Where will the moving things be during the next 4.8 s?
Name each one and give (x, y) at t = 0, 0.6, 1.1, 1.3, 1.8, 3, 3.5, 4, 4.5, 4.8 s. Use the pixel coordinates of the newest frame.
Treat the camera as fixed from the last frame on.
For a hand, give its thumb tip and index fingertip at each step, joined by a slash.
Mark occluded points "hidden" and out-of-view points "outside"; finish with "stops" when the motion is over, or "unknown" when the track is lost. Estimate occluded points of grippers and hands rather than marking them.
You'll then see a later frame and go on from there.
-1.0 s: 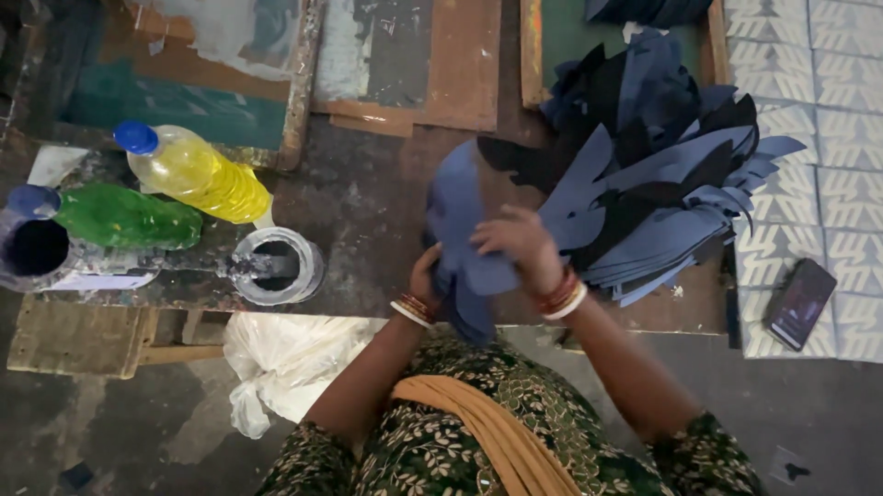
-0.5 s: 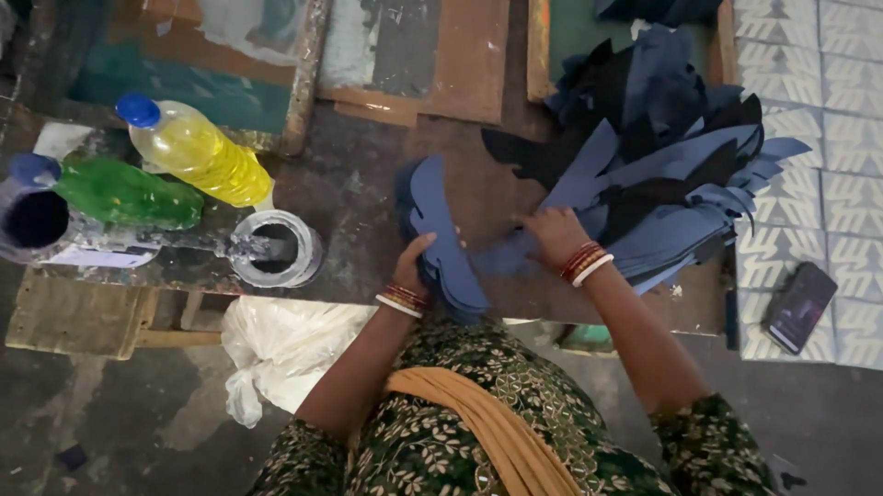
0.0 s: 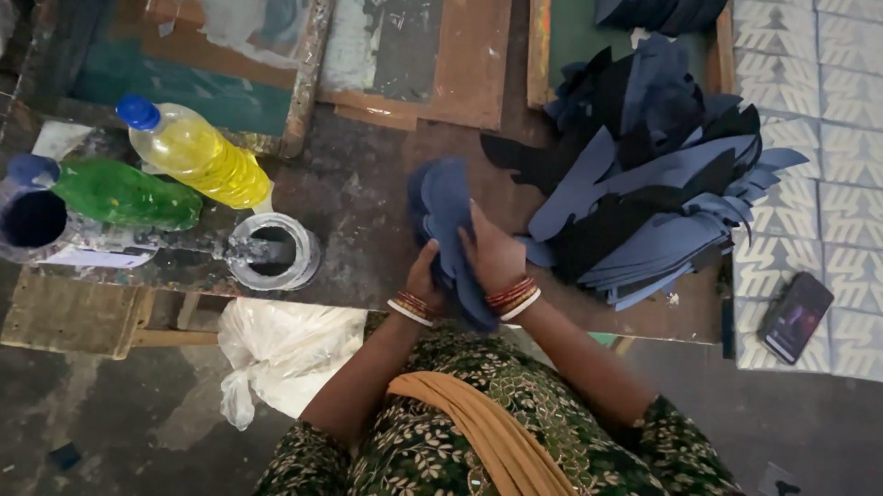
stack of blue fabric cutouts: (447, 251) (439, 249) (461, 250) (457, 255) (436, 259) (452, 247) (423, 243) (413, 239) (409, 242) (428, 259)
bundle of blue and black fabric cutouts: (655, 245) (655, 245) (655, 245) (655, 245) (655, 245) (668, 248) (651, 176) (490, 169) (483, 169) (483, 169)
blue fabric cutout: (574, 186) (570, 194) (467, 243) (459, 250) (435, 253) hidden hidden hidden hidden hidden
black-backed blue fabric cutout: (528, 158) (528, 158) (528, 158) (528, 158) (502, 155) (464, 236) (430, 235) (417, 233) (412, 235) hidden
black-backed blue fabric cutout: hidden hidden hidden hidden hidden hidden hidden (478, 248) (489, 219) (417, 214)
left hand: (437, 241)/(457, 232) (437, 246)/(454, 238) (450, 239)/(476, 232) (447, 247)/(462, 244) (420, 241)/(454, 238) (440, 230)/(471, 233) (403, 231)/(433, 225) (395, 229)/(424, 226) (387, 231)/(421, 227) (395, 233)/(419, 221)
right hand: (461, 232)/(470, 202) (562, 209)/(547, 206) (462, 216)/(476, 178) (449, 215)/(468, 174) (520, 172)/(516, 159) (618, 272)/(600, 212) (683, 174)/(643, 158) (492, 252)/(502, 221) (494, 193)/(500, 185) (461, 239)/(444, 238)

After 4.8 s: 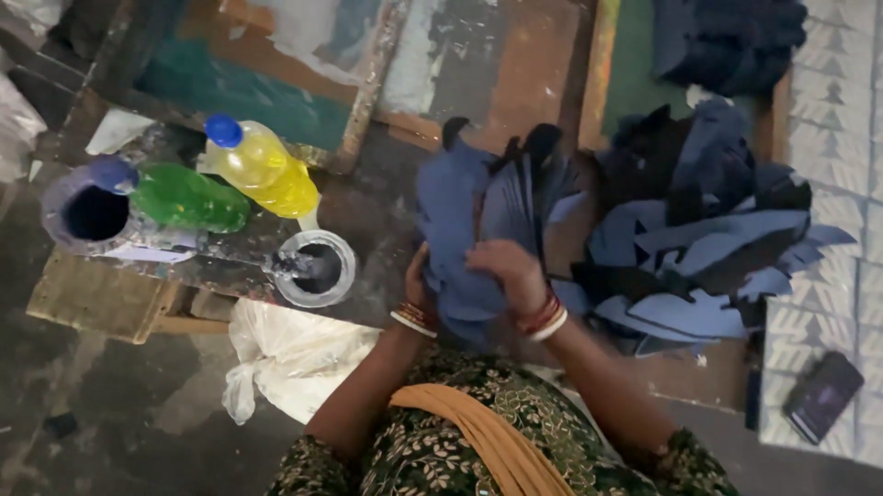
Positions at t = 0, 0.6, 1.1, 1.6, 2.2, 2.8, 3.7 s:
stack of blue fabric cutouts: (453, 276) (424, 251) (430, 263) (421, 261) (432, 261) (437, 257) (468, 279)
bundle of blue and black fabric cutouts: (524, 200) (524, 200) (524, 200) (524, 200) (548, 226) (580, 174) (506, 240)
black-backed blue fabric cutout: (453, 231) (428, 244) hidden hidden hidden hidden hidden
black-backed blue fabric cutout: (464, 152) (457, 158) (415, 217) (424, 247) hidden hidden hidden
left hand: (425, 246)/(448, 237) (413, 249)/(432, 243) (402, 242)/(429, 231) (405, 244)/(430, 236) (423, 254)/(441, 248) (424, 252)/(439, 241) (454, 255)/(473, 252)
right hand: (491, 262)/(475, 258) (440, 176)/(465, 149) (471, 243)/(444, 252) (478, 287)/(470, 252) (535, 254)/(573, 213) (579, 238)/(575, 214) (537, 244)/(514, 245)

